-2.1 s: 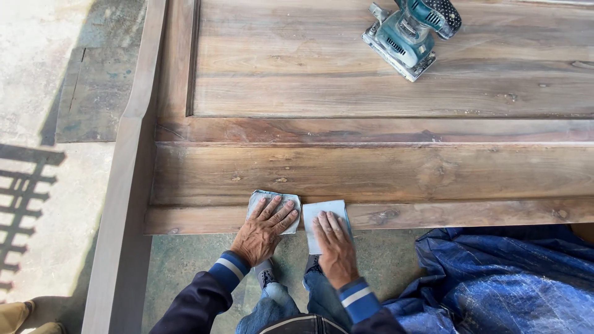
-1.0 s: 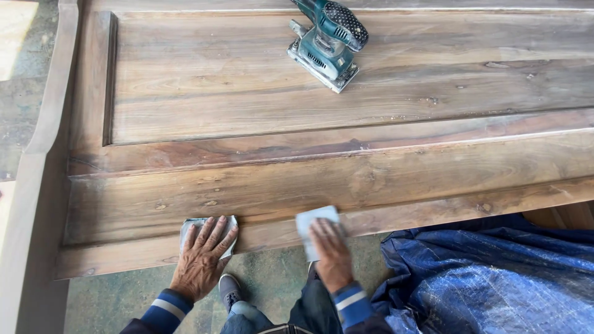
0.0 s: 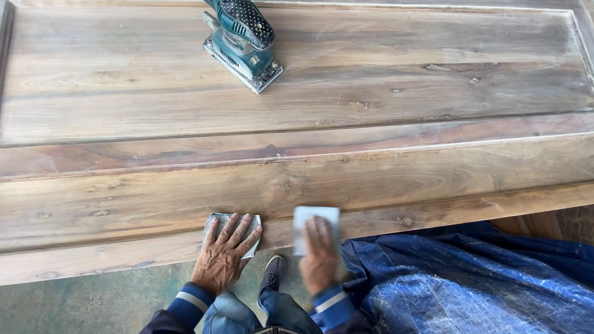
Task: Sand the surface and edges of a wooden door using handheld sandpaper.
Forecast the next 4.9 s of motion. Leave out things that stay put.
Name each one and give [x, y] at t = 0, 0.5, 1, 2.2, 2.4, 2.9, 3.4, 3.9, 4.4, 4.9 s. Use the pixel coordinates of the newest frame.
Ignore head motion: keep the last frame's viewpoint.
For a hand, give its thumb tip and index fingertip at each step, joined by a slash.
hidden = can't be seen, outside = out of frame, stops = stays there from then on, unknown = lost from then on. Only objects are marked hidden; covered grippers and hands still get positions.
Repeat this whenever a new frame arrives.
worn folded gray-blue sandpaper: [232, 235] [235, 236] [132, 237] [132, 229] [139, 227] [149, 225] [149, 223] [237, 232] [230, 236] [227, 238]
light blue folded sandpaper: [316, 230] [333, 226] [311, 223] [273, 246] [333, 236] [354, 226] [365, 225] [397, 216] [368, 219] [348, 235]
left hand: [252, 261]/[261, 227] [253, 263]/[263, 228] [155, 253]/[162, 224] [158, 247]/[162, 218] [163, 244]/[167, 215] [172, 242]/[176, 212] [172, 241]/[176, 212] [249, 249]/[257, 221] [248, 264]/[258, 230] [243, 268]/[255, 230]
right hand: [309, 240]/[305, 224] [323, 239]/[322, 219] [299, 236]/[301, 214] [273, 260]/[263, 242] [319, 252]/[315, 232] [340, 239]/[337, 222] [359, 237]/[355, 221] [388, 226]/[386, 213] [366, 233]/[361, 214] [342, 247]/[341, 232]

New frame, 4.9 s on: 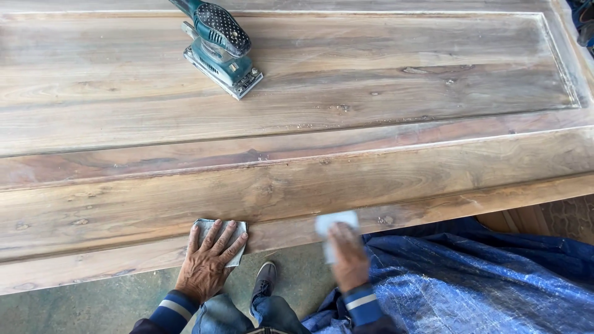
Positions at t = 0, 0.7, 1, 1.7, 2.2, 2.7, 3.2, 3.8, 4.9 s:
worn folded gray-blue sandpaper: [220, 241] [198, 234] [303, 217] [184, 241] outside outside outside outside [58, 266]
light blue folded sandpaper: [338, 234] [430, 201] [371, 203] [262, 230] [133, 249] [133, 244] [157, 230] [133, 240] [182, 241]
left hand: [237, 269]/[248, 232] [212, 253]/[220, 225] [320, 238]/[326, 213] [206, 265]/[206, 231] outside outside outside outside [77, 287]/[77, 253]
right hand: [332, 246]/[330, 231] [420, 209]/[420, 205] [366, 215]/[368, 206] [268, 240]/[253, 229] [134, 262]/[119, 250] [136, 263]/[120, 243] [156, 244]/[146, 231] [134, 262]/[122, 240] [186, 260]/[172, 238]

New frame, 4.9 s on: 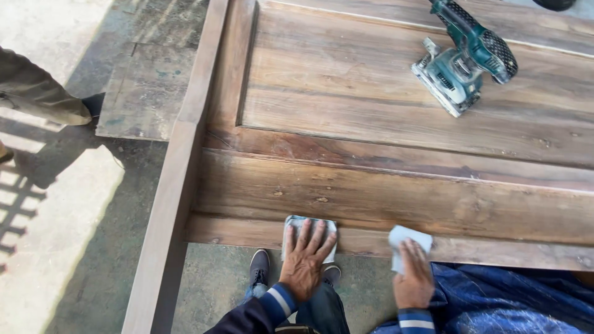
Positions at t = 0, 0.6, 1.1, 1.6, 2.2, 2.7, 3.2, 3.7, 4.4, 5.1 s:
worn folded gray-blue sandpaper: [310, 238] [399, 253] [430, 264] [422, 270] [455, 258] [411, 244] [586, 275] [549, 273] outside outside
light blue folded sandpaper: [409, 249] [491, 271] [501, 275] [470, 278] [524, 275] [585, 287] outside outside outside outside
left hand: [323, 263]/[333, 234] [399, 278]/[419, 252] [436, 292]/[458, 265] [419, 293]/[451, 281] [455, 270]/[478, 268] [424, 269]/[440, 265] [572, 298]/outside [534, 290]/[578, 285] outside outside
right hand: [406, 267]/[403, 244] [482, 286]/[483, 266] [495, 285]/[498, 271] [468, 288]/[471, 271] [525, 287]/[534, 270] [585, 298]/outside outside outside outside outside

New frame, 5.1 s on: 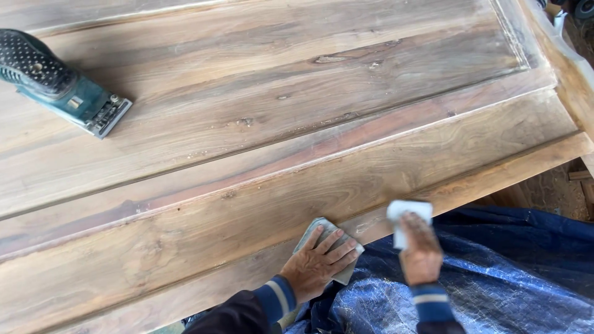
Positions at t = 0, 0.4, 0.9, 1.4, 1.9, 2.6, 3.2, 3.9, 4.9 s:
worn folded gray-blue sandpaper: [329, 250] [348, 237] [345, 236] [355, 230] [316, 239] [244, 269] [180, 293] [151, 292] [68, 277]
light blue folded sandpaper: [409, 222] [417, 217] [462, 188] [447, 194] [404, 203] [326, 234] [240, 274] [244, 262] [268, 226]
left hand: [337, 273]/[360, 253] [353, 262]/[375, 239] [355, 260]/[375, 236] [362, 255]/[382, 228] [319, 263]/[340, 242] [239, 295]/[265, 281] [175, 316]/[203, 304] [139, 321]/[171, 302] [67, 300]/[99, 265]
right hand: [406, 236]/[402, 216] [418, 226]/[415, 211] [444, 200]/[440, 188] [439, 204]/[436, 188] [397, 219]/[397, 202] [311, 261]/[310, 239] [235, 284]/[237, 266] [237, 281]/[234, 261] [263, 241]/[255, 228]

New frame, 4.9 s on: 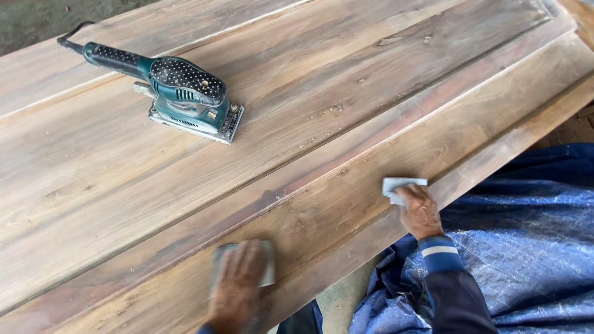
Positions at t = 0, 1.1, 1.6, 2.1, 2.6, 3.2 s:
worn folded gray-blue sandpaper: [243, 264] [260, 240] [336, 213] [277, 246] stops
light blue folded sandpaper: [404, 189] [399, 189] [409, 183] [330, 237] [321, 216] [326, 205]
left hand: [248, 284]/[265, 249] [273, 261]/[277, 220] [356, 232]/[358, 202] [284, 262]/[301, 234] stops
right hand: [401, 203]/[392, 193] [394, 209]/[380, 204] [411, 194]/[401, 190] [344, 234]/[332, 233] [327, 216]/[317, 213] [341, 202]/[326, 200]

